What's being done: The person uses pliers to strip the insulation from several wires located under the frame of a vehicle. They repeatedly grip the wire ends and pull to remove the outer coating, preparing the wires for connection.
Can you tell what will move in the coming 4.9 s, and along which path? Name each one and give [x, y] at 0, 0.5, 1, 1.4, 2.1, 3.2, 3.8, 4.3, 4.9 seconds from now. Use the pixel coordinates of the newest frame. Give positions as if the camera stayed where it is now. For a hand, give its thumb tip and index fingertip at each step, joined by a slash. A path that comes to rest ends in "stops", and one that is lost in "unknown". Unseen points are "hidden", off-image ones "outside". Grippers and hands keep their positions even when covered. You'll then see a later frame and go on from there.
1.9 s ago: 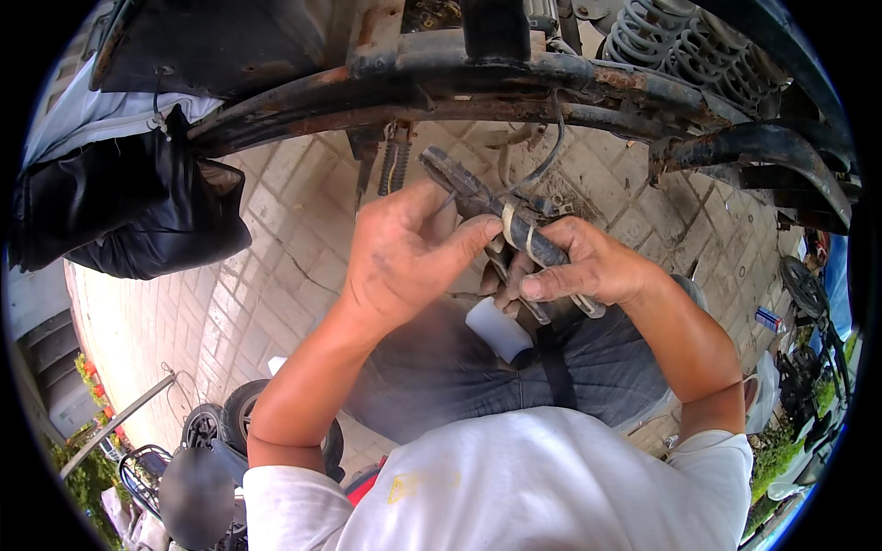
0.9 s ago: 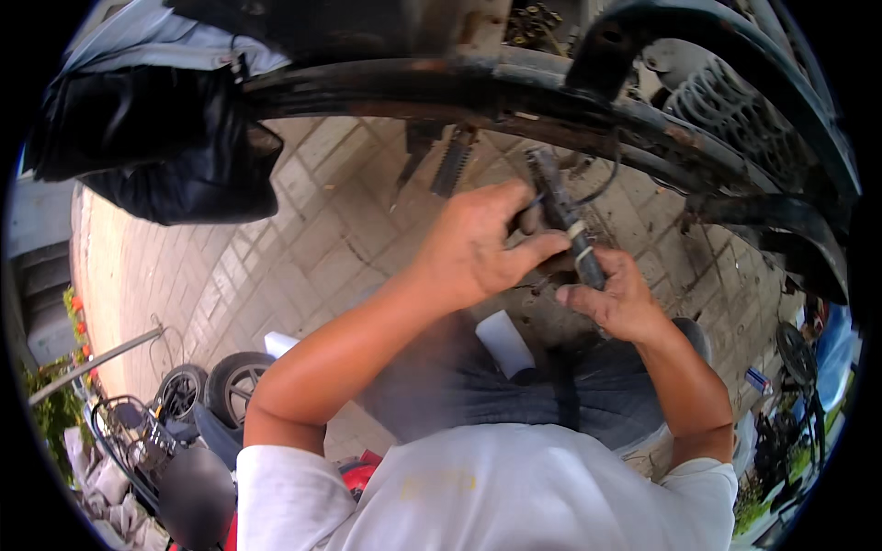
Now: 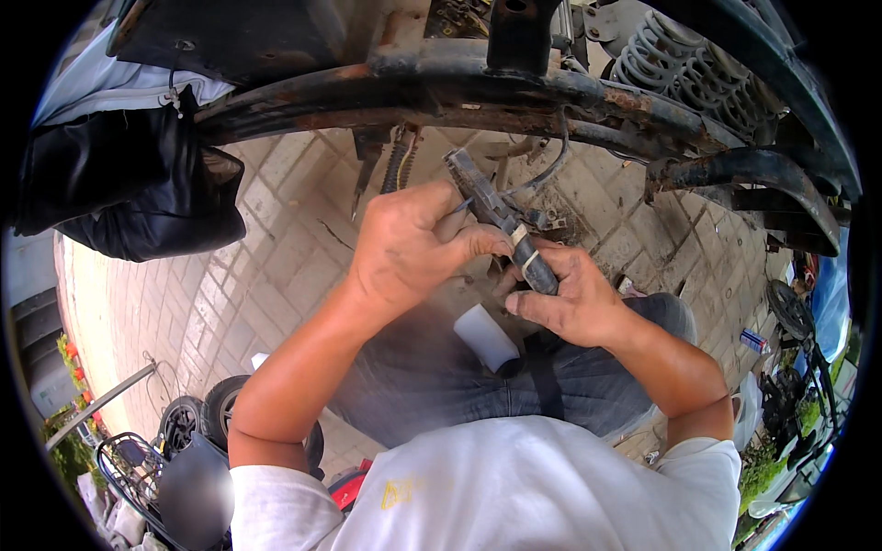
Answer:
pliers with taped black handles: [515, 231] [518, 230] [541, 214] [541, 191] [551, 184] [498, 209] [514, 210] [499, 216] [503, 220]
black cable with blue wire end: [467, 205] [468, 202] [468, 189] [466, 188] [445, 200] [449, 220] [447, 224] [475, 214] [472, 222]
left hand: [505, 246]/[450, 234] [503, 244]/[449, 227] [443, 181]/[439, 185] [436, 192]/[434, 197] [400, 205]/[403, 202] [416, 207]/[416, 211] [409, 197]/[419, 180] [466, 205]/[464, 199] [461, 203]/[464, 201]
right hand: [518, 303]/[506, 286] [508, 304]/[501, 295] [554, 276]/[542, 256] [580, 243]/[572, 203] [559, 222]/[573, 209] [530, 237]/[541, 240] [516, 279]/[519, 278] [514, 289]/[496, 270] [520, 276]/[511, 265]

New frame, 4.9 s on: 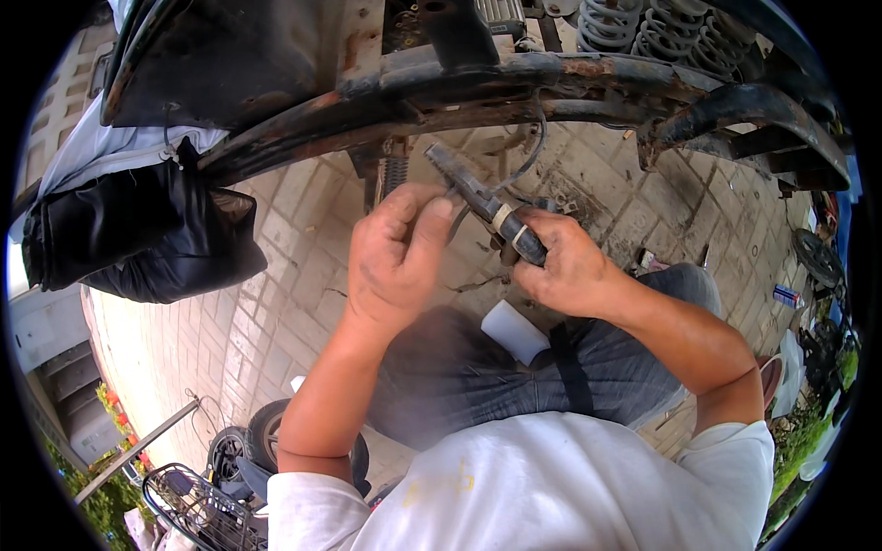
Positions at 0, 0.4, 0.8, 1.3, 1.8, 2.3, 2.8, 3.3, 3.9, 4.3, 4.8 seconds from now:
pliers with taped black handles: [496, 212] [493, 212] [496, 216] [511, 227] [513, 231] [510, 226] [506, 215] [486, 189] [507, 220] [507, 218] [513, 216]
black cable with blue wire end: [459, 219] [471, 263] [451, 227] [439, 219] [437, 200] [437, 205] [438, 199] [452, 193] [452, 226] [450, 219] [448, 206]
left hand: [444, 202]/[450, 201] [428, 211]/[445, 227] [426, 202]/[432, 199] [406, 199]/[406, 173] [416, 204]/[417, 174] [411, 200]/[416, 175] [459, 207]/[414, 215] [481, 182]/[435, 212] [415, 185]/[426, 166] [425, 186]/[430, 167] [425, 186]/[433, 163]
right hand: [522, 265]/[513, 255] [506, 246]/[507, 224] [504, 274]/[511, 273] [528, 279]/[543, 266] [526, 286]/[545, 274] [522, 279]/[545, 267] [524, 243]/[538, 231] [499, 232]/[522, 235] [516, 274]/[544, 276] [513, 265]/[543, 265] [517, 267]/[548, 266]

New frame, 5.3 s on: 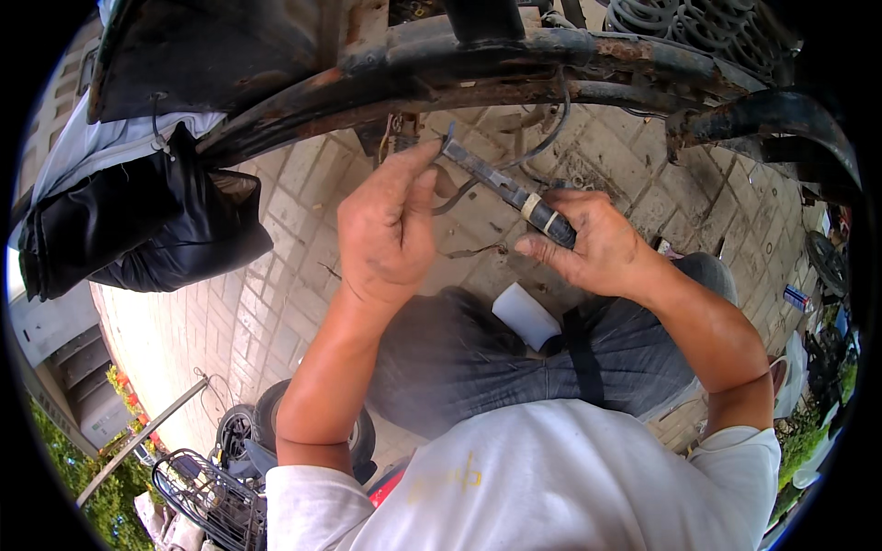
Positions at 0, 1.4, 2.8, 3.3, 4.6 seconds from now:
pliers with taped black handles: [524, 201] [516, 195] [512, 180] [536, 179] [508, 186]
black cable with blue wire end: [459, 194] [456, 196] [435, 144] [465, 193] [478, 228]
left hand: [425, 171]/[434, 141] [417, 168]/[425, 142] [479, 161]/[414, 192] [432, 160]/[429, 164] [434, 151]/[447, 156]
right hand: [521, 249]/[547, 241] [509, 238]/[534, 232] [508, 224]/[541, 243] [521, 238]/[549, 250] [512, 251]/[544, 265]

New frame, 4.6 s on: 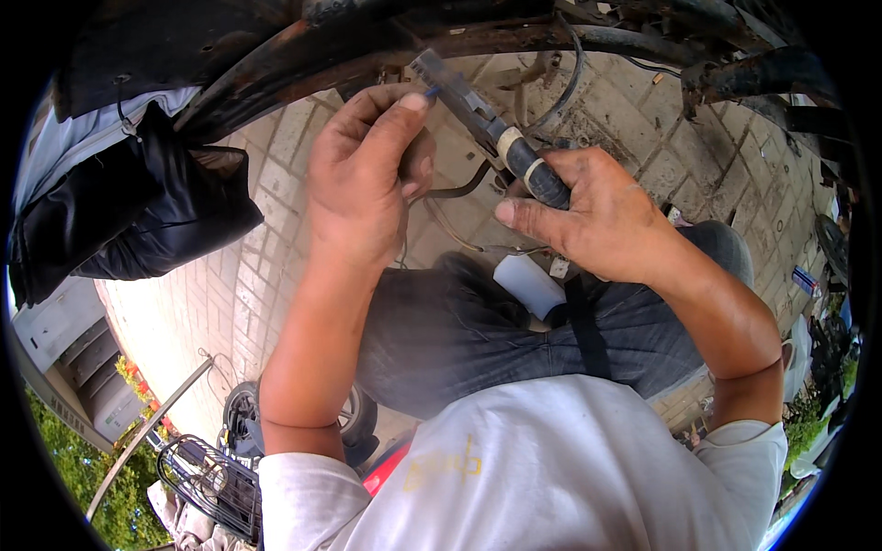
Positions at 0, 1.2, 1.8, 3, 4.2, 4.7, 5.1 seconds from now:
pliers with taped black handles: [504, 138] [513, 142] [517, 138] [525, 147] [533, 134] [540, 151] [528, 136]
black cable with blue wire end: [469, 186] [437, 127] [451, 115] [466, 132] [473, 127] [471, 122] [487, 132]
left hand: [413, 98]/[429, 103] [494, 147]/[428, 159] [496, 139]/[424, 153] [478, 156]/[467, 145] [516, 152]/[436, 158] [514, 141]/[439, 148] [472, 124]/[465, 119]
right hand: [510, 213]/[548, 229] [513, 216]/[528, 219] [508, 210]/[531, 227] [545, 229]/[529, 215] [524, 192]/[531, 179] [519, 199]/[515, 216] [535, 218]/[538, 205]

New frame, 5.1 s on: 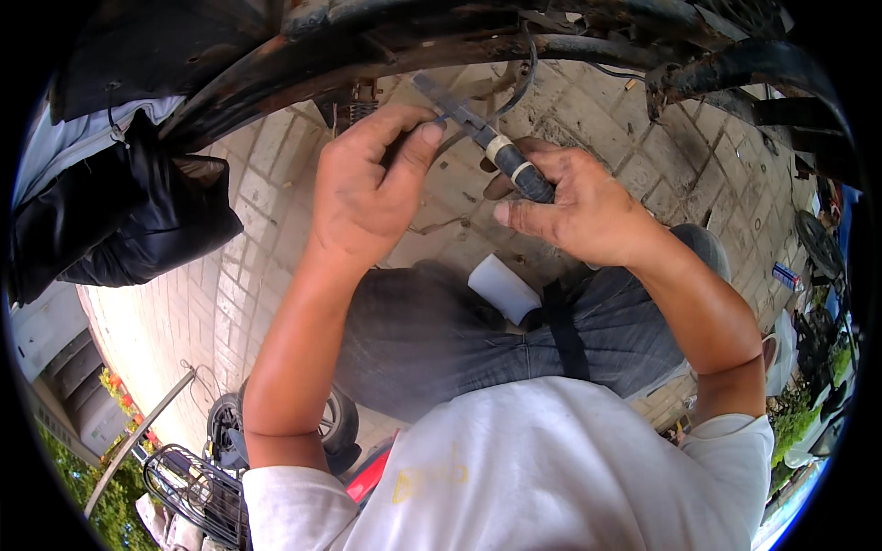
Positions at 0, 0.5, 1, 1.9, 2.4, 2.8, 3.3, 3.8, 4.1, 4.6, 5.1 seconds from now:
pliers with taped black handles: [493, 143] [488, 155] [492, 154] [499, 163] [501, 174] [513, 157] [508, 168] [618, 74] [535, 130] [509, 168] [515, 177]
black cable with blue wire end: [452, 139] [446, 219] [429, 213] [447, 137] [435, 145] [444, 133] [440, 149] [432, 122] [437, 149] [415, 146] [412, 149]
left hand: [437, 132]/[432, 128] [395, 131]/[439, 155] [412, 164]/[444, 155] [439, 152]/[437, 161] [506, 187]/[453, 187] [486, 175]/[407, 194] [491, 189]/[416, 191] [466, 150]/[395, 172] [407, 125]/[413, 131] [392, 140]/[395, 115] [396, 145]/[401, 114]
right hand: [500, 221]/[505, 210] [497, 210]/[483, 186] [505, 211]/[488, 189] [517, 239]/[499, 215] [499, 281]/[479, 266] [496, 255]/[480, 228] [510, 243]/[490, 217] [547, 151]/[543, 134] [531, 212]/[522, 196] [516, 221]/[537, 206] [526, 221]/[547, 210]

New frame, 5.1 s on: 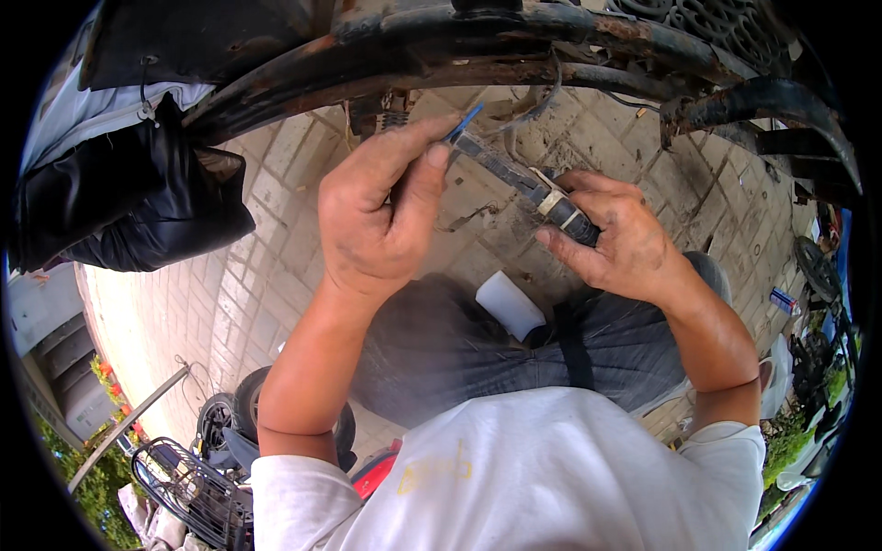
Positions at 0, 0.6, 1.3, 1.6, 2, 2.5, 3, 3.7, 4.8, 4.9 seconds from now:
pliers with taped black handles: [539, 194] [537, 187] [546, 168] [549, 162] [539, 157] [530, 181] [538, 157] [548, 153] stops
black cable with blue wire end: [453, 160] [452, 159] [451, 121] [468, 135] [445, 150] [464, 189] [488, 204] [480, 208] [464, 213] [463, 214]
left hand: [439, 155]/[445, 126] [434, 147]/[438, 124] [438, 143]/[433, 120] [496, 169]/[448, 163] [430, 129]/[420, 129] [409, 125]/[424, 128] [413, 124]/[419, 146] [414, 131]/[426, 153] [415, 148]/[372, 175] [416, 149]/[369, 177]
right hand: [548, 235]/[566, 227] [551, 219]/[559, 200] [559, 200]/[568, 172] [573, 192]/[574, 174] [554, 195]/[567, 191] [546, 218]/[550, 196] [562, 201]/[568, 167] [578, 194]/[585, 161] [588, 186]/[589, 150] [591, 186]/[591, 151]

